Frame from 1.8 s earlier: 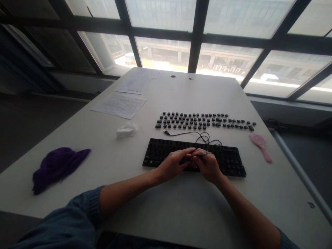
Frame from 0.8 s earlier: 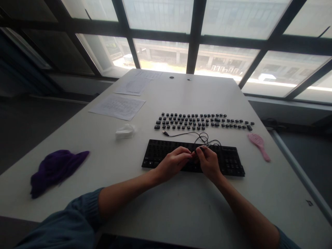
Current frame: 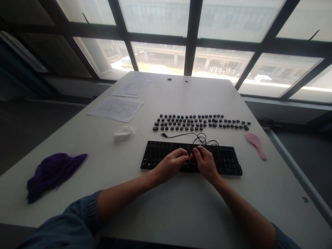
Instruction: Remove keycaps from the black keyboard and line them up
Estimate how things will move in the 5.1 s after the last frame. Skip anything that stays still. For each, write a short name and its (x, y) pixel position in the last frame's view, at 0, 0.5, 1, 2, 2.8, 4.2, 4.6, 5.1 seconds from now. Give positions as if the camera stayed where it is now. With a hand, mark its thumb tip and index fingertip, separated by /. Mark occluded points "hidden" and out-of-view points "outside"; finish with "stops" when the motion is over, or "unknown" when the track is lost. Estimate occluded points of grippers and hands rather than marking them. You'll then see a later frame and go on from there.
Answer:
keycap puller: (197, 149) (195, 150) (198, 150) (201, 149) (203, 147) (202, 153) (204, 151) (202, 154)
small black keycap: (189, 157) (195, 140) (199, 126) (207, 126) (206, 129) stops
left hand: (187, 162)/(192, 161) (188, 160)/(190, 157) (203, 127)/(202, 124) (209, 125)/(207, 124) (189, 171)/(191, 166) (187, 170)/(192, 165) (187, 170)/(191, 165) (187, 174)/(189, 168)
right hand: (193, 149)/(193, 157) (191, 152)/(192, 159) (193, 153)/(193, 161) (197, 152)/(195, 159) (199, 149)/(198, 152) (197, 155)/(196, 157) (199, 153)/(198, 156) (196, 157)/(195, 160)

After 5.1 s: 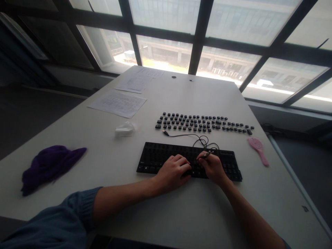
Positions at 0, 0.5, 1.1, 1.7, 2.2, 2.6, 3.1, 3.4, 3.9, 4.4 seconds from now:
keycap puller: (205, 156) (209, 152) (209, 163) (207, 161) (208, 156) (210, 153) (211, 153) (215, 149) (215, 151) (214, 155)
small black keycap: hidden (198, 159) (194, 166) (189, 151) (216, 126) (215, 127) stops
left hand: (189, 176)/(191, 169) (190, 176)/(191, 167) (192, 169)/(195, 166) (192, 155)/(190, 150) (216, 128)/(218, 127) (215, 130)/(217, 129) (209, 122)/(208, 121) (187, 147)/(190, 146) (194, 170)/(197, 169) (200, 166)/(202, 164)
right hand: (200, 158)/(198, 161) (205, 153)/(203, 156) (199, 166)/(196, 168) (201, 166)/(200, 169) (204, 161)/(203, 162) (206, 158)/(206, 159) (207, 156)/(206, 158) (211, 151)/(208, 155) (210, 151)/(209, 157) (211, 155)/(211, 162)

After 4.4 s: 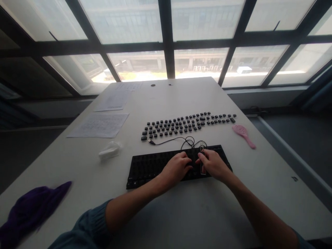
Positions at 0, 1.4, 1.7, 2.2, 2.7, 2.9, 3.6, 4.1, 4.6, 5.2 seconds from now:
keycap puller: (201, 154) (196, 155) (195, 156) (196, 154) (193, 152) (194, 152) (205, 148) (254, 133) (252, 136) (264, 138)
wide black keycap: hidden hidden hidden hidden hidden hidden (192, 157) (207, 124) (208, 126) (206, 127)
left hand: (192, 168)/(193, 165) (190, 166)/(192, 166) (190, 166)/(192, 165) (190, 166)/(192, 165) (189, 164)/(192, 165) (189, 164)/(192, 164) (190, 160)/(193, 158) (206, 125)/(205, 124) (207, 127)/(206, 127) (207, 121)/(206, 119)
right hand: (199, 154)/(199, 161) (195, 154)/(197, 162) (195, 155)/(197, 162) (195, 154)/(196, 162) (193, 157)/(193, 161) (194, 156)/(194, 161) (202, 148)/(200, 154) (253, 136)/(249, 134) (246, 139)/(251, 139) (260, 143)/(262, 143)

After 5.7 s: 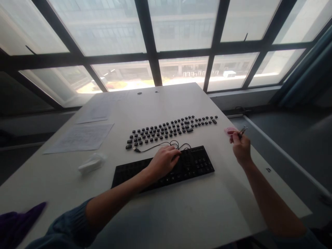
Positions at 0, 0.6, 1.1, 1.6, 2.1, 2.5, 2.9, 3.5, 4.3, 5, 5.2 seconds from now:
keycap puller: (241, 133) (215, 140) (207, 146) (200, 148) (199, 156) (202, 155) (205, 152) (209, 153) (210, 164) (218, 146) (220, 143)
small black keycap: hidden hidden hidden hidden hidden hidden hidden hidden (195, 158) (197, 125) (197, 126)
left hand: (179, 157)/(181, 156) (197, 165)/(197, 160) (195, 164)/(196, 159) (194, 167)/(195, 159) (196, 166)/(195, 161) (197, 163)/(196, 163) (196, 165)/(196, 158) (199, 161)/(198, 164) (196, 159)/(196, 157) (195, 128)/(197, 127) (196, 128)/(197, 127)
right hand: (234, 133)/(228, 133) (218, 133)/(210, 138) (200, 150)/(202, 150) (196, 153)/(197, 154) (195, 160)/(195, 163) (197, 158)/(197, 160) (200, 155)/(199, 158) (201, 158)/(199, 160) (202, 168)/(200, 170) (210, 150)/(208, 152) (213, 147)/(210, 149)

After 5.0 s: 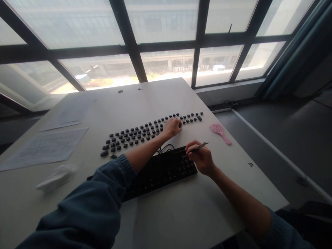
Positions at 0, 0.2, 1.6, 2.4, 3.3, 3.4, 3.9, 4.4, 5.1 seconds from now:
keycap puller: (198, 148) (200, 144) (185, 160) (191, 154) (190, 158) (189, 159) (188, 152) (187, 153) (193, 153)
small black keycap: hidden hidden hidden hidden (180, 163) (180, 164) (182, 160) (179, 160) (178, 157)
left hand: (180, 128)/(182, 126) (180, 128)/(182, 126) (184, 174)/(181, 163) (184, 172)/(182, 159) (182, 168)/(182, 165) (181, 168)/(182, 164) (179, 166)/(183, 163) (178, 164)/(180, 162) (176, 164)/(179, 164)
right hand: (190, 154)/(188, 156) (192, 150)/(190, 152) (181, 162)/(181, 165) (185, 158)/(184, 160) (182, 162)/(181, 165) (181, 163)/(180, 165) (182, 154)/(184, 158) (180, 156)/(180, 159) (185, 151)/(183, 153)

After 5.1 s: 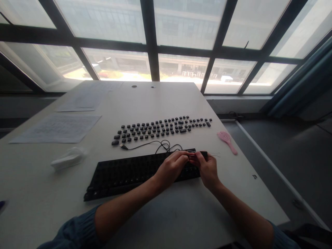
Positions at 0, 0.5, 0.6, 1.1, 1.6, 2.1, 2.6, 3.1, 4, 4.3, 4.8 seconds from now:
keycap puller: (203, 155) (221, 146) (227, 144) (229, 142) (209, 148) (202, 152) (200, 153) (198, 154) (205, 155) (206, 157) (205, 165)
small black keycap: (189, 156) (195, 124) (197, 124) (194, 128) stops
left hand: (188, 162)/(190, 163) (195, 126)/(195, 126) (196, 126)/(197, 126) (194, 129)/(195, 130) (194, 145)/(194, 144) (192, 178)/(193, 170) (191, 178)/(192, 171) (191, 178)/(192, 171) (190, 178)/(191, 172) (194, 175)/(193, 161) (191, 166)/(193, 166)
right hand: (197, 152)/(193, 154) (217, 140)/(210, 143) (221, 139)/(214, 141) (224, 137)/(217, 141) (202, 151)/(202, 149) (197, 157)/(197, 158) (196, 158)/(196, 160) (194, 159)/(195, 161) (197, 156)/(196, 160) (197, 159)/(196, 161) (193, 167)/(189, 164)

